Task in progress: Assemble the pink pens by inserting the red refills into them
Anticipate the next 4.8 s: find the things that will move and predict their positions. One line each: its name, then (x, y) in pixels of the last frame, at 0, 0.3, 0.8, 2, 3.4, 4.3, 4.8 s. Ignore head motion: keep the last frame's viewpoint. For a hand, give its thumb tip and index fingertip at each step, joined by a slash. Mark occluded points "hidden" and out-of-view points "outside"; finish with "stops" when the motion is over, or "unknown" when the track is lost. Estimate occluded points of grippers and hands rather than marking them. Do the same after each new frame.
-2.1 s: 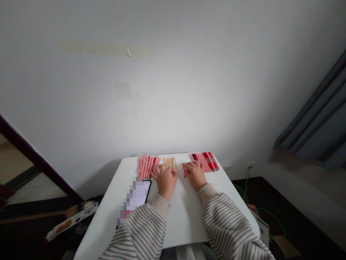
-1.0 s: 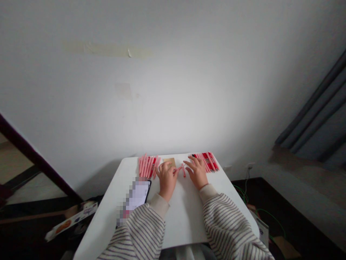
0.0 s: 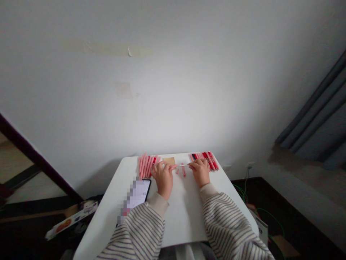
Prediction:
left hand: (172, 168)/(171, 167) (170, 167)/(170, 167) (167, 168)/(164, 169) (175, 170)/(174, 168) (169, 171)/(169, 170) (176, 171)/(175, 167) (176, 172)/(176, 171)

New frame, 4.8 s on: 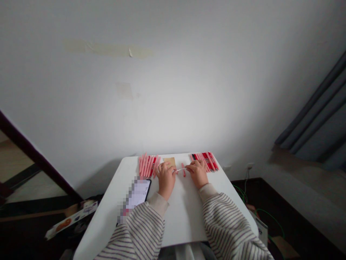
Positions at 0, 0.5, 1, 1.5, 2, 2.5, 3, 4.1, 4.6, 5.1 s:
thin whitish pen refill: (180, 170) (177, 162) (175, 167) (175, 167) (175, 168) (175, 168) (175, 168) (175, 168) hidden hidden
left hand: (176, 172)/(176, 171) (172, 169)/(172, 168) (174, 173)/(172, 170) (173, 174)/(172, 171) (165, 168)/(162, 166) (166, 168)/(164, 169) (166, 168)/(164, 168) (173, 168)/(173, 166) (180, 173)/(180, 171) (180, 172)/(179, 172)
right hand: (187, 169)/(185, 168) (190, 167)/(188, 159) (190, 168)/(187, 161) (189, 168)/(187, 161) (188, 170)/(186, 167) (188, 169)/(186, 168) (181, 172)/(181, 167) (183, 168)/(182, 168) (186, 166)/(185, 165) (187, 166)/(185, 166)

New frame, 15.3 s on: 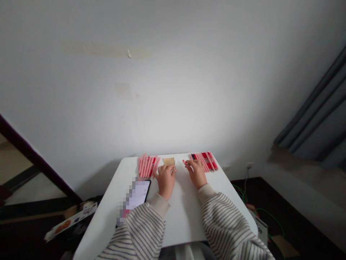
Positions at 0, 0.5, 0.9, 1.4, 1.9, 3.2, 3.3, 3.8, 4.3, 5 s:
pink pen barrel with red end: (186, 164) (184, 168) (183, 172) (183, 174) stops
right hand: (187, 164)/(185, 162) (185, 168)/(182, 167) (182, 171)/(180, 171) (183, 172)/(180, 172) (183, 172)/(181, 171) (185, 168)/(184, 168) stops

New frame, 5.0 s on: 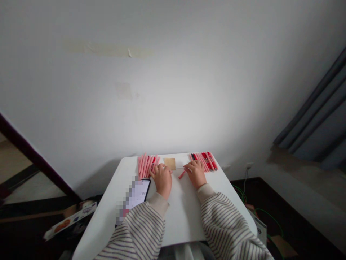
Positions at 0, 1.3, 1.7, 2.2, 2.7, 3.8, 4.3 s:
left hand: (170, 171)/(169, 170) (174, 170)/(174, 170) (174, 170)/(174, 170) stops

